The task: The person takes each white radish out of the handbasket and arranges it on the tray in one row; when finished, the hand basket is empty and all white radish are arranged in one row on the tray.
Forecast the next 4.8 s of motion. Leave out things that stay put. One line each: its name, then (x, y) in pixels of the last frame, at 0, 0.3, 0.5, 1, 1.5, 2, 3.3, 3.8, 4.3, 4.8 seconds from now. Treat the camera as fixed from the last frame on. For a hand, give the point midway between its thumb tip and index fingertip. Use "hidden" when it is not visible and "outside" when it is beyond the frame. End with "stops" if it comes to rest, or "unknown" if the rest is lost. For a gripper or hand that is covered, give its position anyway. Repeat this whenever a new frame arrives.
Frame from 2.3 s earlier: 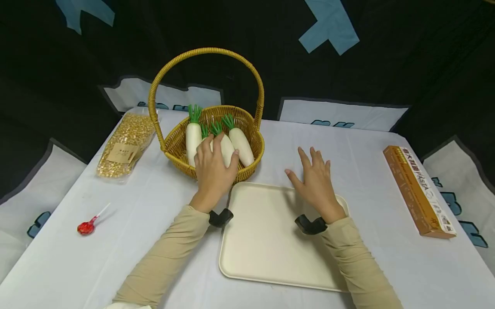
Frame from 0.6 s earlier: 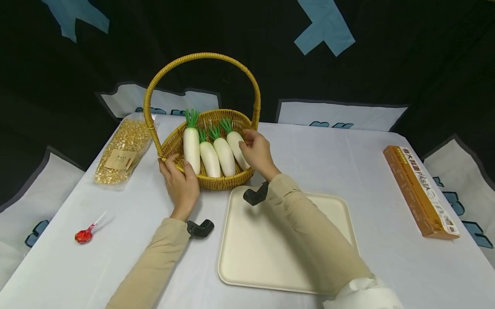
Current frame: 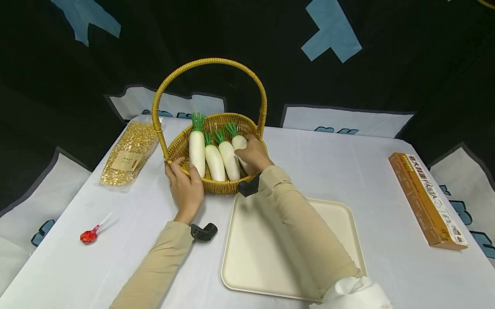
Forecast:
white radish with green top: (241, 146) (241, 146) (241, 146) (238, 148) (239, 146) (239, 147) (239, 149) (233, 147) (236, 173) (256, 225)
right hand: (236, 142) (235, 145) (237, 146) (234, 149) (232, 155) (231, 156) (232, 148) (232, 145) (239, 175) (255, 230)

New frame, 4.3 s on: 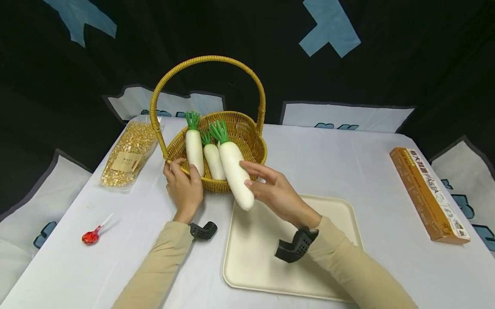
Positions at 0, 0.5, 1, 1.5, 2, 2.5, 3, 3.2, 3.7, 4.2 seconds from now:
white radish with green top: (235, 172) (256, 224) (244, 241) (241, 241) stops
right hand: (238, 174) (255, 229) (241, 240) (235, 237) (236, 237) (246, 222) (263, 182) (263, 166) (243, 137) (235, 134)

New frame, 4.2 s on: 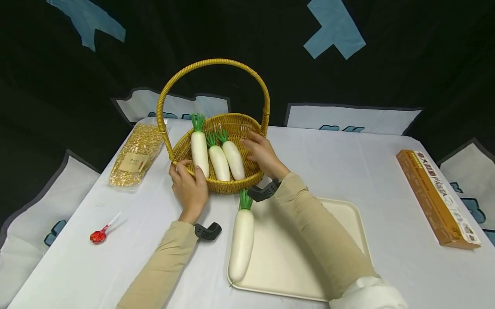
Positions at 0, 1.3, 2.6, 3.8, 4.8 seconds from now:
white radish with green top: (234, 159) (232, 158) (232, 157) (236, 149) (281, 223)
right hand: (240, 135) (226, 153) (223, 155) (234, 147) (275, 223)

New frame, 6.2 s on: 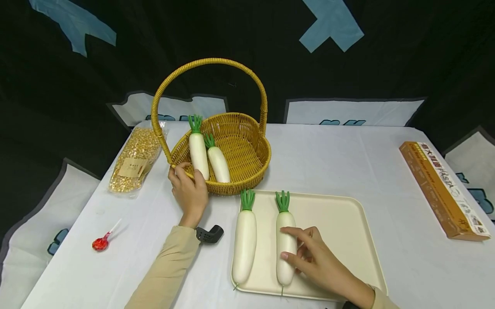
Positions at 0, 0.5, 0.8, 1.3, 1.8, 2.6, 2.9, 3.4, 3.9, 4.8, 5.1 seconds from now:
right hand: (276, 242) (279, 239) (281, 236) (291, 223) (304, 175) (227, 132) (221, 137) (215, 155) (213, 158) (210, 163) (210, 162)

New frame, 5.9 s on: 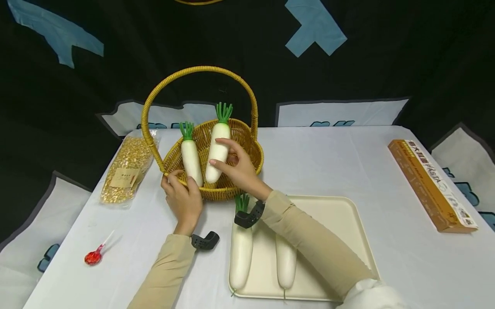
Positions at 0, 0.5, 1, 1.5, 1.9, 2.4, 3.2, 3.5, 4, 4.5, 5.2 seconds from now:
white radish with green top: (218, 149) (270, 174) (323, 217) (327, 253) (326, 252) (324, 250) (330, 250) (331, 250) (329, 237) stops
right hand: (209, 152) (261, 182) (313, 222) (317, 253) (314, 250) (310, 249) (315, 241) (321, 236) (331, 226) (352, 184) (232, 144)

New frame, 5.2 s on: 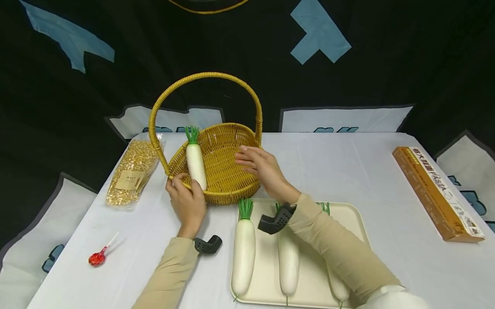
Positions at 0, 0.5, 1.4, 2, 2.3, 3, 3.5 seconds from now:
white radish with green top: (196, 164) (196, 164) (196, 164) (196, 163) (197, 162) (199, 157) (206, 150)
right hand: (237, 148) (208, 147) (196, 165) (190, 169) (188, 174) (190, 172) (196, 163)

